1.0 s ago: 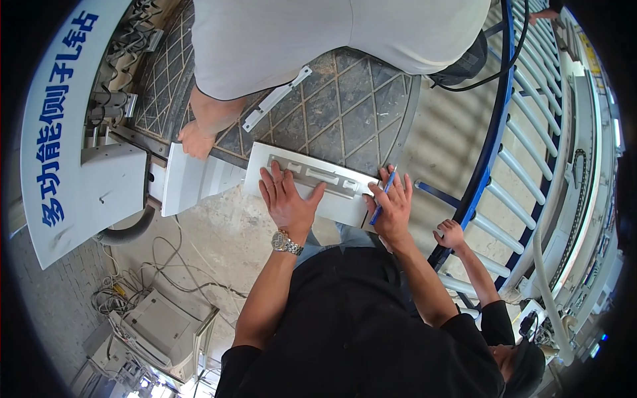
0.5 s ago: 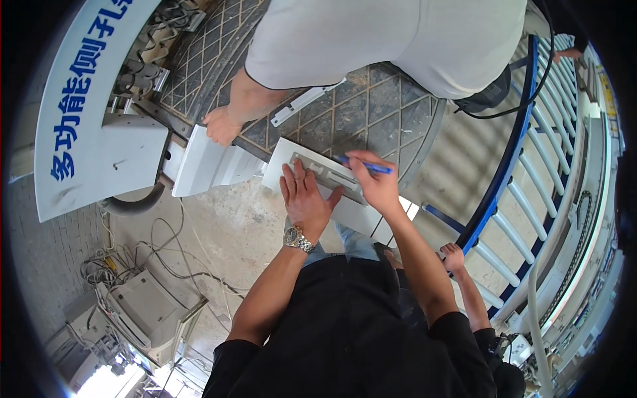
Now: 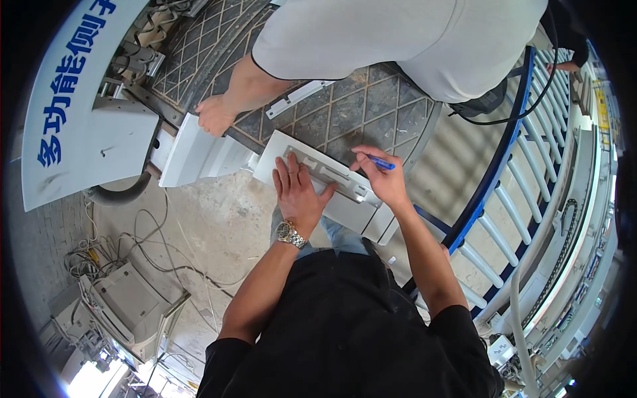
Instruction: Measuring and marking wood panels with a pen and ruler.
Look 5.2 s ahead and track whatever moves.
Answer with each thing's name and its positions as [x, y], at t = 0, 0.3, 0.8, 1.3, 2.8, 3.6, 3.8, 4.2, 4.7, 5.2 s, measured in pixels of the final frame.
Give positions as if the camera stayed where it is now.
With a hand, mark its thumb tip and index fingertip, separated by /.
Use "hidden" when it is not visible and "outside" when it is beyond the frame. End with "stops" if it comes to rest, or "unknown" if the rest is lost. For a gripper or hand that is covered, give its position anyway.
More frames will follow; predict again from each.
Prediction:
blue pen: [374, 160] [348, 151] [326, 146] [346, 157] [378, 219] [230, 349] [269, 328] [374, 170] [358, 139] [358, 139]
slotted grey metal template plate: [326, 174] [323, 174] [323, 174] [323, 175] [320, 193] [326, 209] [321, 207] [262, 203] [253, 222] [278, 211]
left hand: [331, 185]/[301, 164] [332, 185]/[302, 164] [332, 185]/[302, 165] [333, 185]/[302, 164] [321, 210]/[298, 185] [300, 214]/[304, 212] [298, 210]/[296, 209] [252, 209]/[250, 208] [227, 219]/[226, 216] [267, 200]/[269, 196]
right hand: [358, 155]/[356, 153] [335, 148]/[332, 144] [314, 149]/[313, 145] [340, 164]/[338, 159] [367, 219]/[369, 210] [404, 258]/[409, 252] [420, 261]/[426, 255] [377, 169]/[382, 155] [357, 170]/[371, 161] [239, 305]/[232, 300]

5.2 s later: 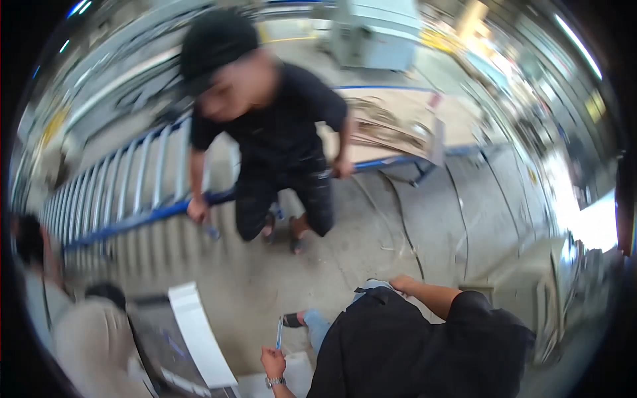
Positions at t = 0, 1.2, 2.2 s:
slotted grey metal template plate: [279, 336] [443, 186] [492, 174]
left hand: [278, 349]/[274, 351] [440, 184]/[439, 182] [493, 175]/[490, 175]
right hand: [388, 284]/[393, 289] [483, 235]/[480, 238] [534, 205]/[533, 209]

